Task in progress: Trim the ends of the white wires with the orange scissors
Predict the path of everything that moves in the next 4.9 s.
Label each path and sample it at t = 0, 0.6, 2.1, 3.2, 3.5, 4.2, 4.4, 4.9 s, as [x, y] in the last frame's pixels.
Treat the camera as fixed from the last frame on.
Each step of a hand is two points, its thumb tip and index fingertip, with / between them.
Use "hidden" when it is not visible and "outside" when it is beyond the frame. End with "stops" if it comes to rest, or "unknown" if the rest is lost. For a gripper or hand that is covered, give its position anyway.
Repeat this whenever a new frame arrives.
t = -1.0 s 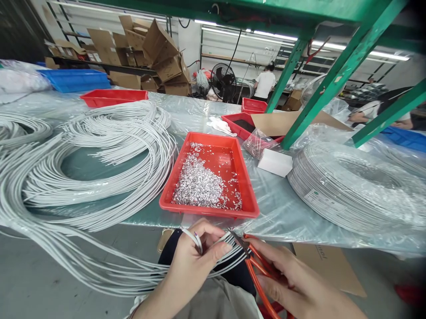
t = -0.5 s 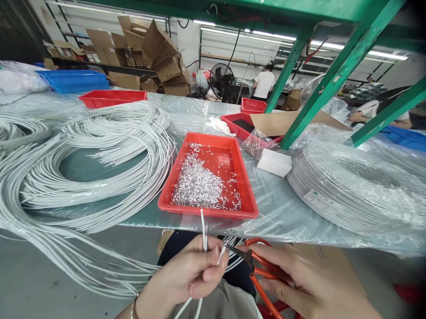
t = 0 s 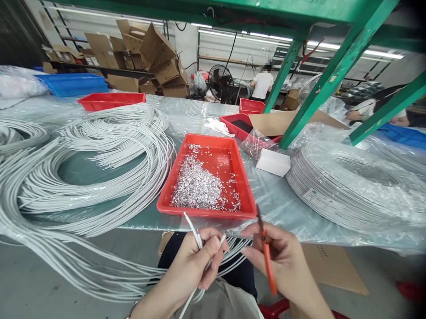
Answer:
orange-handled scissors: [266, 250] [250, 243] [251, 262] [255, 268] [257, 265] [257, 263] [255, 262] [244, 263]
left hand: [222, 235]/[222, 253] [222, 234]/[221, 241] [216, 235]/[215, 242] [219, 247]/[220, 265] [221, 243]/[222, 249] [223, 242]/[218, 250] [224, 241]/[215, 249] [214, 231]/[213, 241]
right hand: [239, 248]/[242, 243] [220, 243]/[232, 249] [261, 295]/[241, 244] [269, 278]/[243, 252] [268, 271]/[244, 247] [265, 272]/[243, 246] [262, 269]/[241, 242] [251, 283]/[230, 239]

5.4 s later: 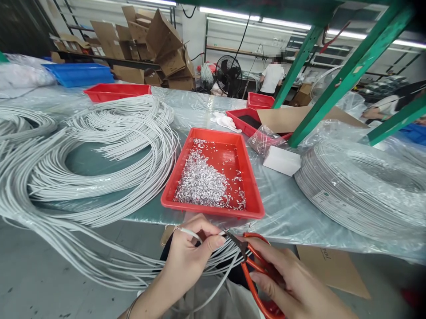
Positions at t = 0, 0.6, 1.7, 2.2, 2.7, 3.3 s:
orange-handled scissors: [252, 261] [274, 258] [264, 268] [265, 253] [266, 245] [256, 216]
bunch of white wires: [198, 240] [202, 241] [205, 254] [211, 252] [207, 234] [213, 211]
left hand: [222, 234]/[220, 241] [227, 236]/[228, 246] [226, 242]/[230, 247] [237, 252]/[235, 274] [234, 229]/[230, 237] [216, 206]/[228, 216]
right hand: [258, 272]/[242, 240] [248, 250]/[247, 248] [233, 253]/[238, 263] [234, 264]/[238, 254] [233, 243]/[244, 247] [256, 234]/[245, 198]

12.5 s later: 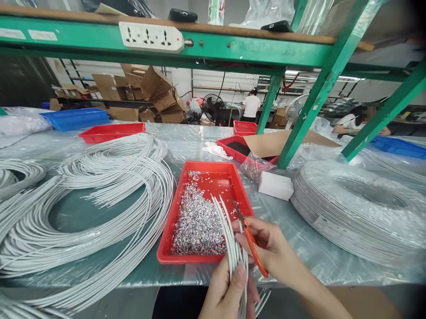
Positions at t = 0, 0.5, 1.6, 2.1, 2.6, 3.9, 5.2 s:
orange-handled scissors: [248, 237] [240, 226] [271, 283] [267, 276] hidden [265, 269] [257, 263]
bunch of white wires: [236, 253] [246, 273] [208, 259] [206, 257] [213, 260] [212, 277] [212, 277]
left hand: [242, 259]/[247, 259] [251, 287]/[262, 301] [230, 253]/[227, 264] [233, 257]/[231, 264] [234, 272]/[238, 286] [240, 282]/[243, 299] [237, 285]/[240, 298]
right hand: [233, 243]/[232, 238] [236, 225]/[238, 236] [279, 308]/[257, 251] [272, 286]/[249, 259] unknown

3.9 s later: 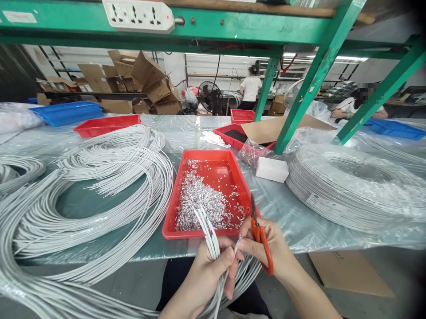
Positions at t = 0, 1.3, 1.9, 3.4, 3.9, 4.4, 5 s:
left hand: [237, 246]/[240, 260] [234, 249]/[237, 261] [228, 238]/[232, 250] [233, 250]/[240, 258] [234, 248]/[238, 259] [232, 241]/[233, 254] [234, 243]/[235, 260]
right hand: [236, 251]/[242, 240] [240, 237]/[249, 254] [229, 249]/[236, 237] [235, 245]/[240, 241] [234, 248]/[240, 241] [231, 244]/[234, 240] [231, 254]/[239, 243]

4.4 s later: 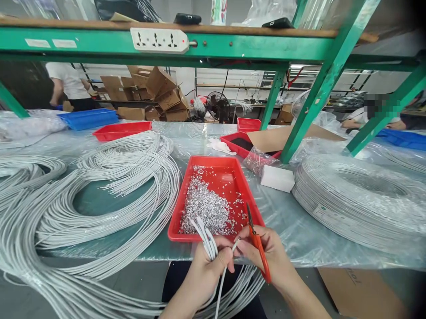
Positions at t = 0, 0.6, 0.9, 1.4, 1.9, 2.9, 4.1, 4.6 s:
orange-handled scissors: [257, 243] [259, 247] [252, 233] [263, 238] [268, 239] [262, 228] hidden hidden
left hand: [235, 246]/[236, 259] [236, 248]/[237, 265] [236, 249]/[240, 262] [234, 245]/[237, 255] [239, 247]/[238, 254] [243, 244]/[240, 252] unknown
right hand: [234, 249]/[237, 245] [233, 258]/[241, 248] [241, 233]/[251, 256] [236, 242]/[234, 244] [239, 242]/[238, 245] [240, 228]/[257, 250] unknown

